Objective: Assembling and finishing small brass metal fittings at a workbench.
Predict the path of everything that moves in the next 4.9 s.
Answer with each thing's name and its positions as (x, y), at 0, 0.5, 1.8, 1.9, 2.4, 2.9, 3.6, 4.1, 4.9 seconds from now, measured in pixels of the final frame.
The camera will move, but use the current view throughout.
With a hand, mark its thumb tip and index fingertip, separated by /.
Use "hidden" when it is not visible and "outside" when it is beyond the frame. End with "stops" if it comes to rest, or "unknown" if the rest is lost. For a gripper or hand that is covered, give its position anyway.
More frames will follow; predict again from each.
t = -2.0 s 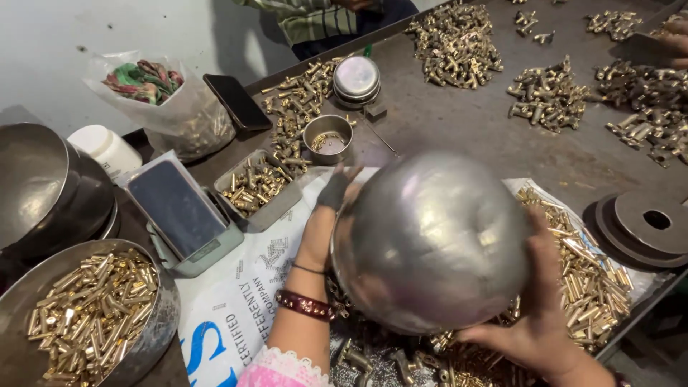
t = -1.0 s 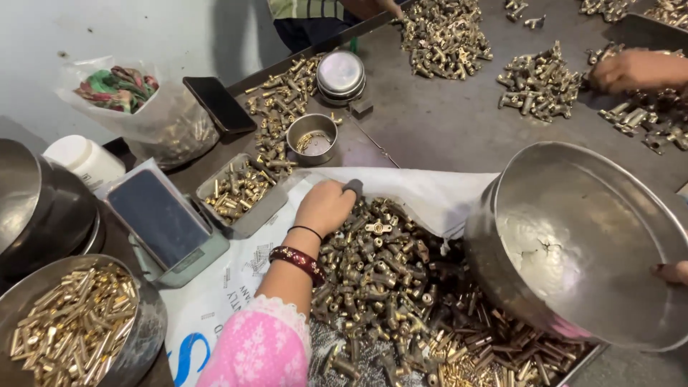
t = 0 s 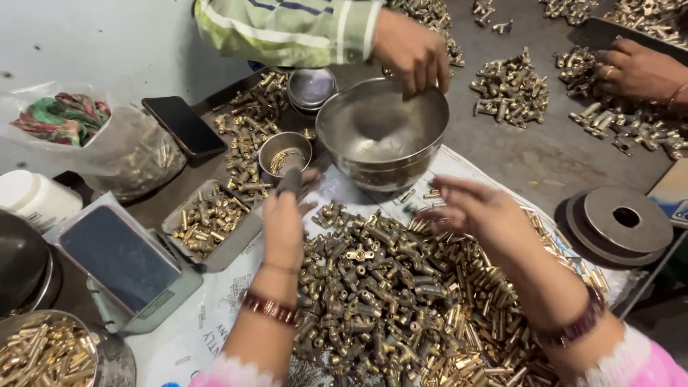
left hand: (291, 181)/(313, 173) (286, 368)/(312, 355) outside outside outside/(279, 382) outside outside outside outside
right hand: (448, 193)/(437, 181) (436, 352)/(433, 303) (386, 369)/(400, 300) outside/(380, 335) (429, 332)/(431, 297) (480, 336)/(484, 311) (447, 381)/(443, 384) (381, 353)/(392, 284) (362, 365)/(360, 306)

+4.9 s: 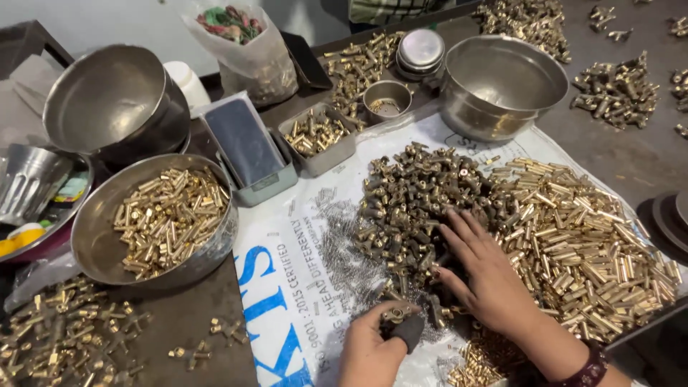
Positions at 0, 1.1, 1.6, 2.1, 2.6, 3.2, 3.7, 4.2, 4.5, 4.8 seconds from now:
flanged brass fitting: (396, 316) (382, 299) (379, 383) (340, 318) (425, 316) (420, 324) (413, 318) (426, 328) (433, 333) (437, 336)
left hand: (414, 329)/(417, 312) (401, 310)/(405, 288) outside/(390, 367) (345, 344)/(348, 307) (428, 344)/(441, 316) (439, 344)/(445, 318) (434, 332)/(441, 314) (447, 342)/(451, 330) (431, 354)/(437, 325) (451, 352)/(452, 326)
right hand: (439, 270)/(449, 221) (450, 206)/(444, 186) (461, 299)/(456, 284) (472, 296)/(461, 271) (468, 318)/(461, 304) (479, 292)/(472, 275) (500, 269)/(490, 254) (495, 267)/(492, 250) (466, 323)/(454, 307) (454, 318)/(452, 316)

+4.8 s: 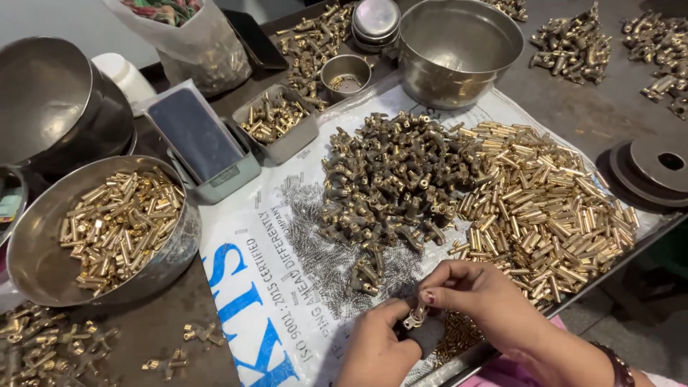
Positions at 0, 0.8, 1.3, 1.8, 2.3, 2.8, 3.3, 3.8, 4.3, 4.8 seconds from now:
flanged brass fitting: (415, 317) (390, 313) (392, 315) (397, 316) (396, 327) hidden hidden hidden hidden hidden
flanged brass fitting: hidden hidden hidden hidden hidden (393, 307) (407, 321) (397, 310) (393, 311) (372, 291)
left hand: (429, 331)/(428, 305) (388, 289)/(409, 317) (380, 280)/(403, 318) (380, 295)/(392, 314) (385, 298)/(407, 322) (411, 329)/(407, 294) (418, 336)/(420, 316) (407, 334)/(419, 304) (409, 327)/(419, 311) (397, 299)/(395, 279)
right hand: (429, 297)/(428, 296) (449, 268)/(442, 256) (438, 275)/(435, 262) (417, 332)/(413, 314) (420, 284)/(426, 269) (421, 290)/(420, 271) (451, 288)/(440, 274) (440, 300)/(429, 282) (431, 306)/(422, 287) (454, 300)/(441, 284)

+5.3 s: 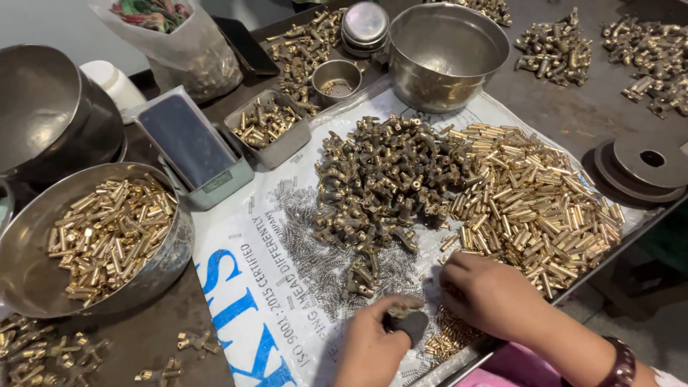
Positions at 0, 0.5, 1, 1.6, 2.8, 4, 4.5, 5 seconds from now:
flanged brass fitting: (400, 311) (403, 321) (392, 313) (420, 322) (388, 317) (390, 342) hidden hidden
flanged brass fitting: hidden hidden hidden hidden hidden hidden (369, 295) (388, 319)
left hand: (413, 322)/(417, 302) (417, 338)/(420, 310) (414, 320)/(418, 305) (434, 346)/(426, 328) (372, 289)/(402, 313) (395, 299)/(414, 312) (387, 304)/(391, 289) (407, 333)/(419, 311)
right hand: (450, 302)/(442, 283) (424, 312)/(423, 304) (447, 246)/(448, 236) (428, 307)/(424, 308) (424, 312)/(415, 303) (442, 224)/(449, 210) (433, 308)/(425, 292) (438, 305)/(428, 295)

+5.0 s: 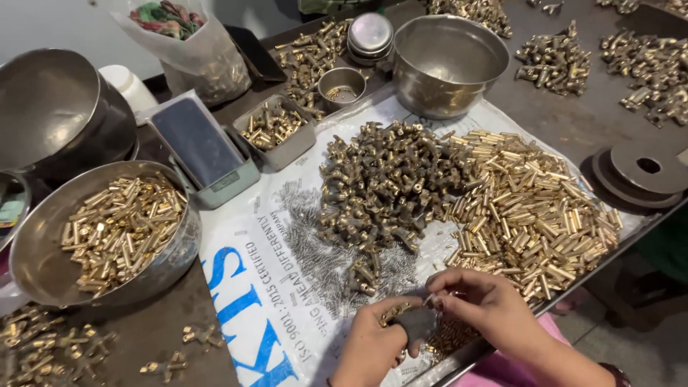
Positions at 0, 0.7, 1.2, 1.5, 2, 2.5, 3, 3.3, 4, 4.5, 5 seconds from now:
flanged brass fitting: (393, 314) (404, 322) (390, 292) (402, 299) (415, 312) (394, 315) (387, 305) (383, 308) hidden hidden hidden
left hand: (412, 327)/(424, 307) (419, 329)/(416, 299) (404, 299)/(406, 278) (412, 318)/(415, 297) (421, 332)/(419, 329) (394, 293)/(413, 307) (372, 272)/(406, 302) (368, 275)/(400, 302) (378, 289)/(392, 298) (412, 309)/(417, 314) (406, 300)/(410, 283)
right hand: (443, 301)/(434, 291) (426, 315)/(425, 305) (457, 255)/(449, 244) (437, 277)/(429, 270) (426, 306)/(423, 296) (451, 252)/(445, 241) (425, 258)/(428, 249) (429, 267)/(433, 259) (409, 309)/(409, 298) (434, 226)/(431, 211) (448, 289)/(440, 278)

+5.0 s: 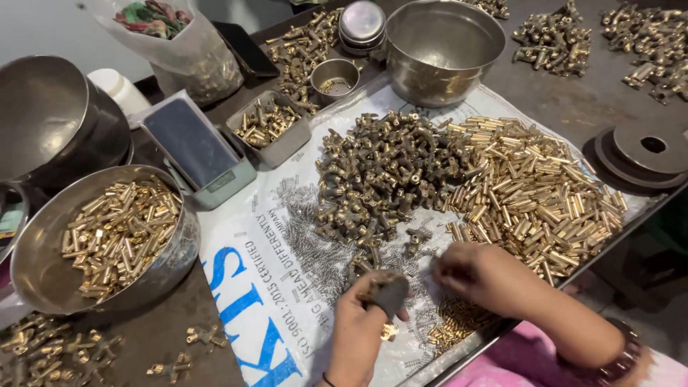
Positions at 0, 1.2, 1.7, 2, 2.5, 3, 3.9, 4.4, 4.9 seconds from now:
flanged brass fitting: (376, 290) (405, 317) (405, 317) (400, 292) (401, 304) (405, 310) (414, 318) (400, 309) (388, 301)
left hand: (402, 298)/(406, 280) (416, 332)/(416, 299) (424, 330)/(418, 302) (421, 310)/(419, 289) (425, 322)/(420, 310) (411, 326)/(411, 295) (431, 334)/(434, 318) (390, 279)/(415, 314) (371, 322)/(381, 280)
right hand: (444, 284)/(435, 273) (435, 312)/(437, 302) (432, 314)/(432, 305) (463, 222)/(460, 213) (454, 239)/(444, 226) (433, 299)/(422, 284) (427, 309)/(415, 306) (446, 227)/(443, 218) (411, 306)/(408, 294)

